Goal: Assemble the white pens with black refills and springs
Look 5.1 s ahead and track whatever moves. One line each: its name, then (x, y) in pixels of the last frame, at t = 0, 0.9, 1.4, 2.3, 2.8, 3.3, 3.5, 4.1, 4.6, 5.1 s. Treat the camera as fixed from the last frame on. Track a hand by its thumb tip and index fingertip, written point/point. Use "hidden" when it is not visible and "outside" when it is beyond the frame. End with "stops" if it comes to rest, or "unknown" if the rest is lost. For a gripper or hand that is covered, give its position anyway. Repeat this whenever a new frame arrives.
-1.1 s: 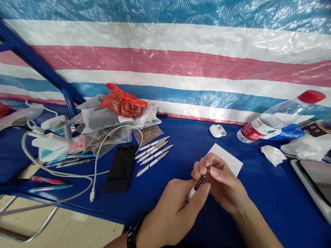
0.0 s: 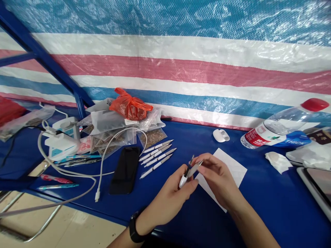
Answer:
white pen with black refill: hidden (191, 181) (187, 175) (188, 171) (189, 177) (195, 177) (195, 176) (165, 168) hidden hidden
bunch of white pens: (157, 156) (157, 156) (157, 156) (157, 156) (157, 156) (157, 156) (157, 156) (162, 151) (179, 156) (188, 165)
right hand: (198, 167)/(198, 164) (201, 168)/(200, 166) (194, 164)/(194, 167) (187, 164)/(193, 169) (190, 169)/(195, 176) (195, 163)/(210, 180) (195, 160)/(207, 178) (198, 154)/(202, 164) (198, 162)/(201, 176) (189, 171)/(190, 163)

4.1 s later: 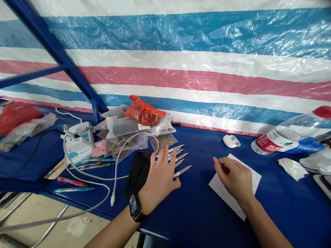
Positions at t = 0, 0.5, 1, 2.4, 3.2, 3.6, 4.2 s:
bunch of white pens: (175, 155) (193, 161) (205, 169) (208, 183) (198, 175) (188, 171) (186, 171)
left hand: (174, 176)/(174, 152) (188, 166)/(191, 164) (216, 174)/(211, 162) (224, 191)/(220, 185) (215, 175)/(209, 169) (190, 166)/(187, 157) (148, 166)/(132, 159)
right hand: (214, 158)/(218, 169) (217, 166)/(220, 180) (208, 175)/(208, 167) (205, 175)/(203, 176) (211, 160)/(207, 153) (201, 172)/(197, 165) (198, 177)/(192, 173)

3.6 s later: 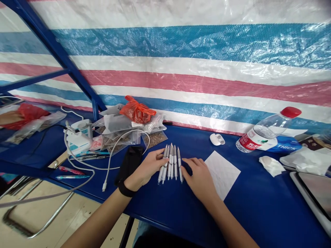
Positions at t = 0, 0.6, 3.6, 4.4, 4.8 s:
bunch of white pens: (171, 164) (170, 164) (170, 164) (171, 157) (177, 160)
left hand: (171, 159)/(171, 152) (136, 158)/(122, 152) (120, 163)/(118, 157) unknown
right hand: (183, 165)/(180, 159) (178, 168)/(175, 166) (182, 166)/(179, 165) (174, 161)/(173, 146) (177, 161)/(185, 143)

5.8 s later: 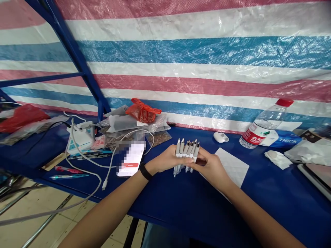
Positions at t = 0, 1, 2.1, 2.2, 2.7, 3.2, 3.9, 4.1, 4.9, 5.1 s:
bunch of white pens: (186, 154) (181, 157) (178, 153) stops
white pen with black refill: hidden (214, 145) (210, 163) (215, 166) (209, 163) (208, 165) (209, 166) (209, 166) (210, 163) (204, 156)
grey pen grip with metal tip: hidden (219, 133) (221, 151) (226, 152) (218, 151) (220, 153) (232, 144) (245, 140) (243, 141) (236, 154)
left hand: (196, 163)/(197, 157) (193, 171)/(187, 145) (213, 157)/(207, 176) (216, 159)/(209, 179) (213, 158)/(211, 169) (214, 161)/(209, 169) (216, 162)/(212, 169) (216, 163)/(215, 170) (215, 162)/(212, 169) (208, 155)/(207, 162)
right hand: (187, 163)/(183, 150) (206, 140)/(209, 137) (217, 148)/(213, 159) (220, 150)/(214, 156) (217, 151)/(214, 147) (219, 153)/(214, 138) (230, 146)/(227, 134) (244, 136)/(243, 133) (237, 140)/(240, 142) (225, 154)/(231, 154)

